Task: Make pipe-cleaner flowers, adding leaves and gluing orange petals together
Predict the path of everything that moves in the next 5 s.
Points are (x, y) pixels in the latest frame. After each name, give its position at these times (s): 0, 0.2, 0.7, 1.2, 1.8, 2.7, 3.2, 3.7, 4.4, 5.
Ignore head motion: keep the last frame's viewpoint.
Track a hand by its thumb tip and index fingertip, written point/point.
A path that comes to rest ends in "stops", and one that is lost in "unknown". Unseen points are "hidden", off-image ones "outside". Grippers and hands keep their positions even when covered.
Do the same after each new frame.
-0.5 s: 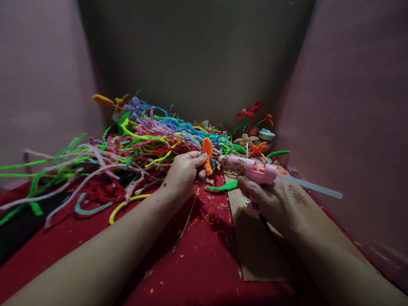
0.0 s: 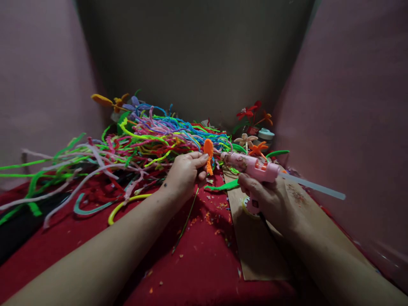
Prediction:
pink hot glue gun: (255, 169) (255, 169) (267, 169) (307, 192) (307, 205) (308, 200) stops
orange pipe-cleaner petal: (208, 151) (209, 152) (208, 151) (211, 152) (210, 151) (212, 152) (213, 152) (218, 154) (221, 158) (221, 159)
orange pipe-cleaner petal: hidden hidden hidden (255, 166) (255, 166) (250, 162) (264, 142) (234, 149) (232, 156) (231, 158)
right hand: (245, 178)/(236, 178) (244, 181)/(238, 181) (248, 180)/(240, 158) (289, 197)/(283, 183) (312, 219)/(299, 203) (252, 168)/(253, 167) (266, 148)/(269, 149) (233, 154)/(240, 159) (232, 161)/(237, 167) (232, 164)/(237, 169)

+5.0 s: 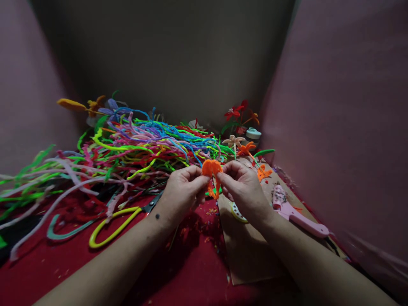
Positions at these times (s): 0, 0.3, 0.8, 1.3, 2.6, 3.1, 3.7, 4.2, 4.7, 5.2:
orange pipe-cleaner petal: (207, 169) (207, 170) (207, 170) (207, 171) (208, 169) (210, 174) (208, 176) (209, 176) (210, 176) (208, 181)
orange pipe-cleaner petal: (216, 169) (216, 170) (215, 170) (214, 171) (216, 170) (215, 175) (213, 177) (214, 177) (215, 177) (212, 182)
left hand: (211, 178)/(211, 181) (211, 179)/(211, 182) (211, 179)/(213, 181) (210, 181)/(212, 182) (212, 175)/(210, 183) (207, 173)/(205, 162) (202, 175)/(208, 173) (204, 176)/(208, 175) (203, 177)/(207, 177) (205, 178)/(207, 181)
right hand: (218, 173)/(223, 178) (217, 173)/(223, 178) (215, 175)/(221, 179) (215, 174)/(219, 180) (213, 180)/(212, 191) (214, 184)/(213, 194) (213, 182)/(213, 195) (217, 179)/(218, 178) (216, 181)/(218, 180) (212, 188)/(210, 192)

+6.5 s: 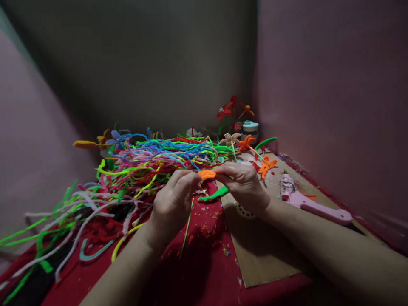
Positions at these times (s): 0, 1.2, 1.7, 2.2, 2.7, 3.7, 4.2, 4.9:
orange pipe-cleaner petal: (205, 175) (204, 176) (204, 173) (203, 172) (201, 180) (201, 182) (208, 169) (209, 174)
orange pipe-cleaner petal: (210, 175) (209, 176) (208, 174) (208, 173) (205, 181) (205, 183) (212, 169) (213, 175)
left hand: (194, 183)/(201, 182) (193, 185)/(201, 187) (194, 181)/(191, 166) (196, 179)/(195, 169) (196, 181)/(196, 180) (197, 182)/(196, 182) (205, 180)/(205, 183) (212, 187)/(212, 183)
right hand: (214, 177)/(208, 177) (217, 175)/(209, 179) (215, 177)/(212, 183) (212, 182)/(213, 187) (209, 187)/(208, 190) (209, 189)/(211, 189) (210, 180)/(212, 172) (207, 189)/(203, 179)

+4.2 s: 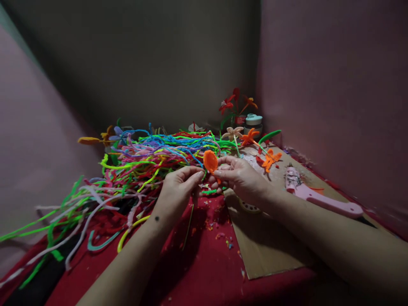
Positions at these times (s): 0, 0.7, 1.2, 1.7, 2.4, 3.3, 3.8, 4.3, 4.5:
orange pipe-cleaner petal: (209, 162) (210, 166) (217, 171) (211, 168) stops
orange pipe-cleaner petal: (213, 162) (214, 167) (220, 172) (214, 169) stops
left hand: (206, 173)/(206, 176) (213, 179)/(214, 176) (206, 177)/(208, 179) (199, 177)/(203, 178) (199, 181)/(211, 176) (206, 180)/(208, 176) (206, 181)/(208, 178) (208, 177)/(208, 179) (209, 177)/(207, 179)
right hand: (211, 173)/(213, 165) (208, 181)/(204, 172) (209, 184)/(208, 169) (219, 163)/(219, 158) (220, 170)/(221, 160) stops

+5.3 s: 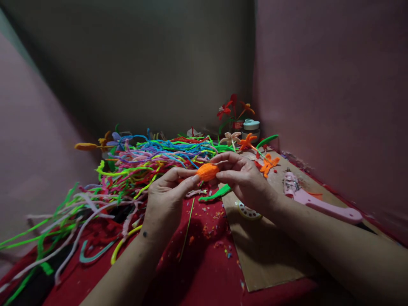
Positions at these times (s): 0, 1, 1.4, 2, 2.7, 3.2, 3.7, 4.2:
orange pipe-cleaner petal: (207, 172) (206, 174) (206, 174) (206, 169) (205, 195) (201, 196) (200, 197) (195, 203)
orange pipe-cleaner petal: (210, 173) (208, 176) (209, 176) (208, 169) (208, 196) (205, 196) (204, 197) (200, 202)
orange pipe-cleaner petal: (268, 162) (268, 162) (268, 162) (268, 162) (268, 162) (268, 162) (269, 163) (247, 137)
orange pipe-cleaner petal: (272, 164) (272, 164) (272, 164) (272, 164) (272, 164) (272, 164) (274, 167) (250, 140)
left hand: (199, 177)/(198, 176) (199, 179)/(193, 178) (198, 179)/(193, 179) (202, 179)/(202, 182) (201, 190)/(200, 192) (192, 185)/(190, 188) (194, 185)/(193, 189) (202, 181)/(204, 183)
right hand: (218, 178)/(216, 164) (215, 170)/(213, 167) (216, 171)/(214, 170) (220, 160)/(216, 163) (272, 146)/(266, 146) (260, 156)/(262, 153) (262, 152)/(262, 148) (262, 121)/(253, 121)

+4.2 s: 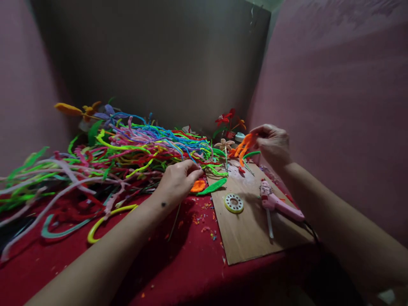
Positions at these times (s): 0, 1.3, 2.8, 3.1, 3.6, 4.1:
pink hot glue gun: (272, 201) hidden (270, 153) (239, 140) (237, 164) (235, 169)
orange pipe-cleaner petal: (244, 144) (201, 164) (199, 164) (195, 163) (193, 161) (190, 163)
orange pipe-cleaner petal: (248, 147) (219, 192) (246, 228) stops
left hand: (203, 171)/(202, 174) (207, 174)/(212, 180) (203, 171)/(201, 174) (200, 170)/(200, 170) (196, 167)/(194, 170) (195, 168)/(192, 175)
right hand: (257, 136)/(250, 134) (219, 181)/(212, 181) (261, 161)/(255, 157) (233, 150)/(225, 150) (226, 170)/(223, 170) (227, 174)/(222, 177)

